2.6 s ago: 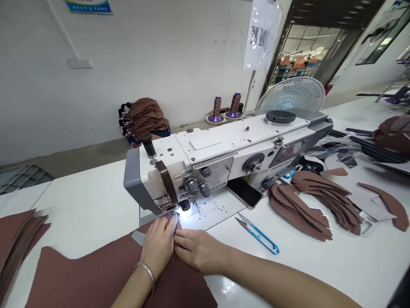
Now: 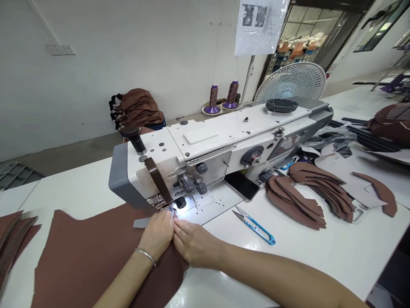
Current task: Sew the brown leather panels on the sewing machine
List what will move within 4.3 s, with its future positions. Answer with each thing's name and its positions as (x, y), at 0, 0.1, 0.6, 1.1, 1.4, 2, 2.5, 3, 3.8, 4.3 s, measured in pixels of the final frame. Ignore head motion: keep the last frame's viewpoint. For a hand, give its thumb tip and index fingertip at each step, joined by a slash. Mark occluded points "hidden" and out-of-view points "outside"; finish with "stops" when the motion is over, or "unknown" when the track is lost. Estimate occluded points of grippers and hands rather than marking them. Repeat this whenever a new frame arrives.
large brown leather panel: (109, 261) (110, 259) (104, 254) (100, 245) (99, 235) (99, 229) (91, 226) (85, 227) (90, 230) (94, 231)
curved grey-backed leather strip: (156, 218) (158, 219) (167, 212) (169, 213) (168, 210) (172, 216) (171, 215) hidden hidden (146, 187)
left hand: (169, 220)/(171, 223) (170, 219)/(171, 224) (169, 220)/(173, 221) (171, 226)/(174, 230) (168, 221)/(173, 220) (166, 220)/(170, 214) (161, 219)/(162, 220) (156, 215)/(161, 213) (167, 211)/(168, 208) (161, 200)/(162, 197)
right hand: (175, 244)/(170, 232) (175, 243)/(169, 231) (176, 248)/(171, 237) (174, 251)/(171, 241) (170, 244)/(166, 233) (169, 256)/(164, 243) (168, 246)/(163, 232) (166, 242)/(161, 228) (169, 243)/(160, 233) (174, 238)/(158, 236)

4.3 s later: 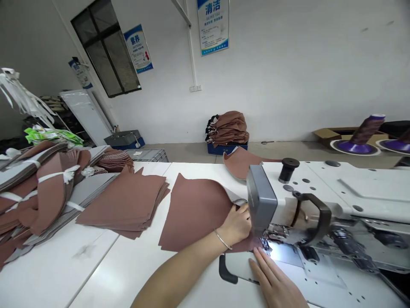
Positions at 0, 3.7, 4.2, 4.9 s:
large brown leather panel: (199, 214) hidden hidden (188, 266)
curved grey-backed leather strip: (240, 203) hidden hidden (142, 238)

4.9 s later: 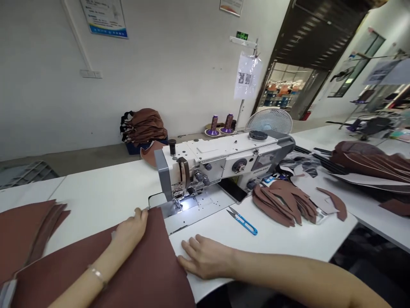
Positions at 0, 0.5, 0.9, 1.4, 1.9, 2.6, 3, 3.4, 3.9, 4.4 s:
large brown leather panel: (109, 267) (104, 259) (125, 245) (132, 242) (133, 239) (131, 243) (133, 236) (132, 233) (135, 229) (136, 225)
curved grey-backed leather strip: (8, 293) (20, 279) (63, 255) (75, 250) (80, 247) (73, 252) (79, 243) (85, 235) (91, 225) (98, 215)
curved grey-backed leather strip: (125, 228) (146, 227) (163, 221) (167, 221) (168, 221) (170, 221) (170, 217) (174, 213) (176, 213) (177, 209)
left hand: (137, 224)/(145, 216) (153, 229)/(161, 219) (169, 226)/(178, 216) (175, 223)/(182, 216) unknown
right hand: (188, 265)/(180, 257) (162, 240)/(160, 234) (179, 233)/(175, 229) (181, 231)/(178, 227) (182, 229)/(177, 224) (185, 244)/(185, 242) (184, 236)/(183, 233) (184, 234)/(182, 228) (186, 236)/(183, 231) (186, 236)/(182, 228)

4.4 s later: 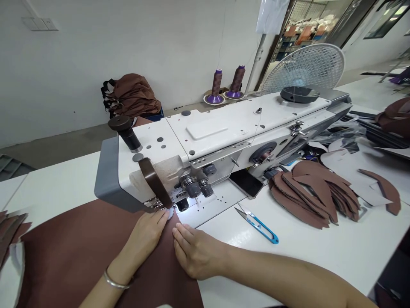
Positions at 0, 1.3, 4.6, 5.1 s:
large brown leather panel: (102, 254) (85, 250) hidden (117, 125)
curved grey-backed leather strip: (14, 268) (13, 255) hidden hidden
right hand: (180, 255)/(174, 242) (176, 259)/(171, 247) (155, 241)/(153, 237) (154, 243)/(156, 238)

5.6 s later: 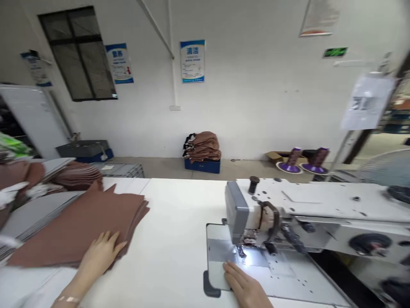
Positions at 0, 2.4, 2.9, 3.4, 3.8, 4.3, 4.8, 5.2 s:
large brown leather panel: (83, 227) hidden (199, 288) (192, 267) (208, 276) stops
curved grey-backed leather strip: hidden hidden (219, 254) (219, 258) (223, 257) (225, 257) stops
right hand: (227, 289)/(221, 273) outside outside outside/(236, 293) (250, 300)/(244, 291) (252, 299)/(247, 291) (255, 297)/(252, 295) (254, 299)/(250, 293)

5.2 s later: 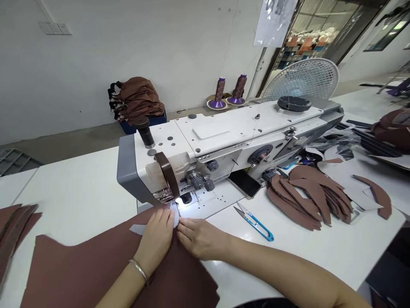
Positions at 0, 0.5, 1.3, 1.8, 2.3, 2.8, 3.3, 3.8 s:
large brown leather panel: (117, 269) (118, 259) (114, 252) (111, 244) (106, 237) (104, 232) (100, 227) (97, 221)
curved grey-backed leather strip: (157, 219) (159, 215) (166, 212) (171, 207) (171, 207) (172, 207) (174, 212) (175, 210)
left hand: (168, 222)/(174, 212) (168, 218)/(173, 211) (166, 215)/(171, 216) (170, 214)/(175, 213) (172, 212)/(175, 213) (172, 215)/(175, 221) (167, 212)/(172, 206) (164, 212)/(171, 206)
right hand: (180, 241)/(179, 236) (180, 240)/(176, 232) (179, 235)/(174, 227) (178, 235)/(173, 225) (179, 234)/(173, 223) (180, 239)/(174, 230) (176, 244)/(171, 232) (175, 240)/(170, 232)

